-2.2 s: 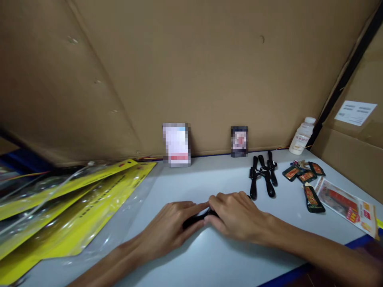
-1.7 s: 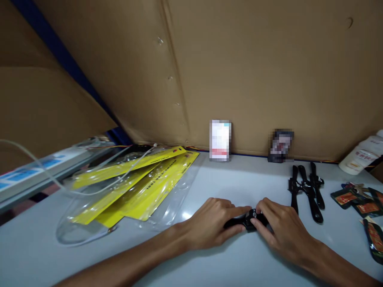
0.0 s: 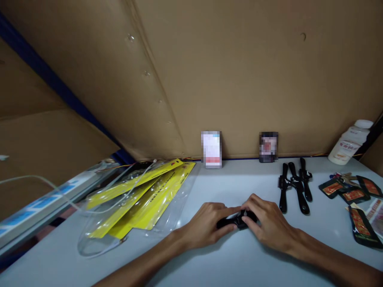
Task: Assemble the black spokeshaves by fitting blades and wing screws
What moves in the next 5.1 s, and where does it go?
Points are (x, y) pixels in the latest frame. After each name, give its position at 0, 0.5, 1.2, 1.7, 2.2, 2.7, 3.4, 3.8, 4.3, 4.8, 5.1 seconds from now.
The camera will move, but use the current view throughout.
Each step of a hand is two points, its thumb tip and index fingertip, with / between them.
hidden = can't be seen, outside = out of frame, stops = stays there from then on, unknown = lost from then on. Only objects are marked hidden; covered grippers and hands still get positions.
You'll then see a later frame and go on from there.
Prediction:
right hand: (248, 217)/(240, 217) (242, 217)/(241, 215) (240, 221)/(239, 216) (249, 215)/(238, 217) (254, 214)/(241, 217) (251, 216)/(242, 218) (251, 220)/(239, 225) (249, 214)/(242, 217) (241, 216)/(237, 219) (237, 214)/(239, 217) (242, 213)/(240, 218)

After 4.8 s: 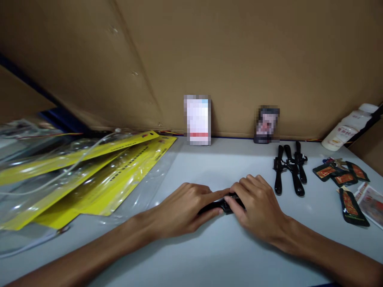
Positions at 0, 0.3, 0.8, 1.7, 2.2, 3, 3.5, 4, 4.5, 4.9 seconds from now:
black spokeshave body: (229, 204) (230, 204) (230, 205) (231, 202) (230, 203) (232, 203) (237, 206) (238, 209) (214, 165) (217, 158)
steel spokeshave blade: hidden hidden hidden hidden hidden (230, 200) (249, 172) (242, 178) stops
small black blade cap: hidden hidden hidden hidden hidden (239, 196) (256, 171) (261, 166) (258, 176) (258, 176)
silver wing screw: hidden hidden (232, 197) (235, 193) hidden hidden (250, 191) stops
left hand: (223, 207)/(233, 191) (223, 208)/(233, 190) (224, 209)/(232, 190) (223, 208)/(231, 190) (223, 207)/(232, 188) (223, 207)/(228, 197) (224, 210)/(229, 200) (222, 211)/(210, 208) (204, 172)/(195, 174) (212, 168)/(207, 162)
right hand: (228, 195)/(231, 198) (235, 194)/(232, 199) (239, 197)/(231, 200) (232, 198)/(234, 197) (236, 196)/(230, 202) (237, 200)/(234, 195) (251, 165)/(251, 170) (259, 161)/(255, 161) (300, 141)/(294, 143) (298, 146)/(292, 149)

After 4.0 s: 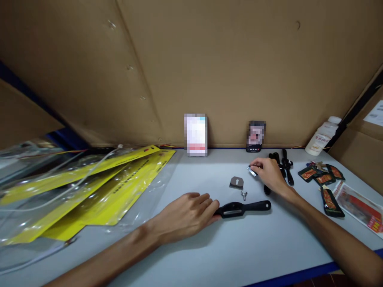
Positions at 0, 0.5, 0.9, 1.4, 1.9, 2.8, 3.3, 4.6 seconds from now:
black spokeshave body: (233, 210) (210, 174) (213, 167) (217, 163) stops
black spokeshave with fitted blade: (287, 165) (287, 165) (287, 165) (287, 165) (287, 165) (290, 166) (274, 166) (241, 204)
small black blade cap: (253, 171) (250, 181) (250, 181) (250, 181) (246, 168) stops
left hand: (219, 213)/(208, 213) (201, 181)/(193, 183) (208, 177)/(203, 171) (240, 190)/(249, 184) (243, 175)/(243, 167) (217, 201)/(231, 198) (222, 201)/(243, 192) (230, 208)/(229, 209)
right hand: (250, 167)/(247, 168) (284, 148)/(279, 149) (283, 152)/(278, 155) (283, 155)/(279, 157) (282, 160)/(285, 157) (281, 160)/(284, 156) (274, 172)/(267, 159) (261, 177)/(258, 173)

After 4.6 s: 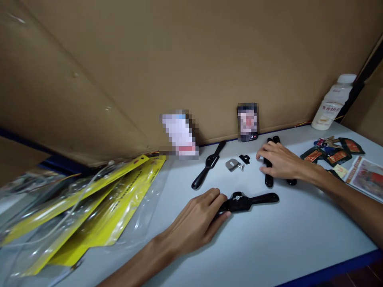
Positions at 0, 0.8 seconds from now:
left hand: (228, 209)/(229, 208) (229, 209)/(236, 193)
right hand: (263, 167)/(259, 162) (245, 188)/(239, 189)

